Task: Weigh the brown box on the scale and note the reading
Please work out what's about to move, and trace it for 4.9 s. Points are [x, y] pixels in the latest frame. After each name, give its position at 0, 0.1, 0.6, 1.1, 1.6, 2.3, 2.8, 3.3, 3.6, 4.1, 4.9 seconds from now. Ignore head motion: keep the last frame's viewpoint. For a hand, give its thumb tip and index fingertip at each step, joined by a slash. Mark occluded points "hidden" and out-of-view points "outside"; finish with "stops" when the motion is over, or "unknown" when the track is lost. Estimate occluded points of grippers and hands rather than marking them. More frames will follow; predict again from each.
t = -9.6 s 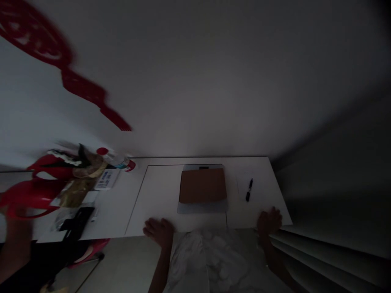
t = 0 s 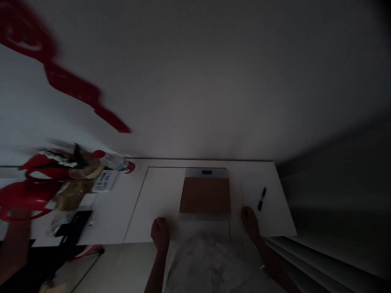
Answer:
left hand: [160, 219]/[165, 220] [162, 221]/[164, 226] [164, 223]/[165, 230] stops
right hand: [242, 210]/[241, 211] [242, 213]/[241, 216] [242, 216]/[242, 219] stops

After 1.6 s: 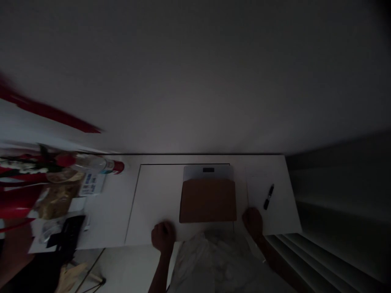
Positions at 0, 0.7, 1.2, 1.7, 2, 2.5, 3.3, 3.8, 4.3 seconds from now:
left hand: [166, 222]/[167, 228] [166, 222]/[167, 229] [166, 222]/[167, 228] [166, 222]/[167, 228] [166, 222]/[167, 227] [166, 222]/[167, 229] [166, 222]/[167, 228] [166, 221]/[168, 226] [162, 215]/[168, 206]
right hand: [246, 213]/[246, 216] [246, 213]/[245, 216] [246, 213]/[246, 216] [246, 212]/[246, 216] [246, 212]/[246, 216] [246, 212]/[246, 216] [246, 212]/[246, 215] [245, 211]/[245, 214] [243, 205]/[241, 197]

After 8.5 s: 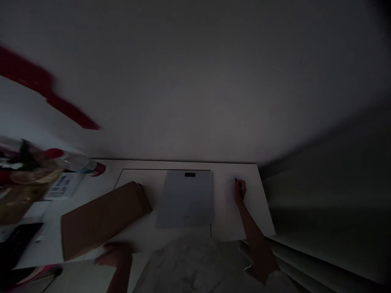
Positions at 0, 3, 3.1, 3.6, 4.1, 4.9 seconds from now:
brown cardboard box: [103, 219] [103, 219] [103, 219] [122, 212] [141, 205] [186, 200]
right hand: [237, 182]/[237, 183] [241, 193]/[238, 187] [241, 193]/[239, 186] unknown

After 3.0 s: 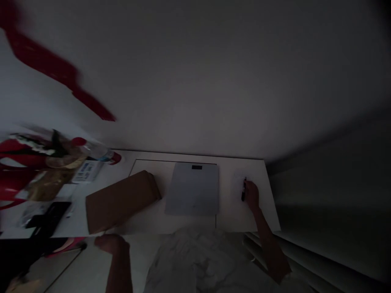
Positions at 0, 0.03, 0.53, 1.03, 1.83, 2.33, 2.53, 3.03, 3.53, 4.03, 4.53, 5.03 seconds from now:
brown cardboard box: [121, 202] [121, 202] [136, 197] [152, 192] [193, 190] stops

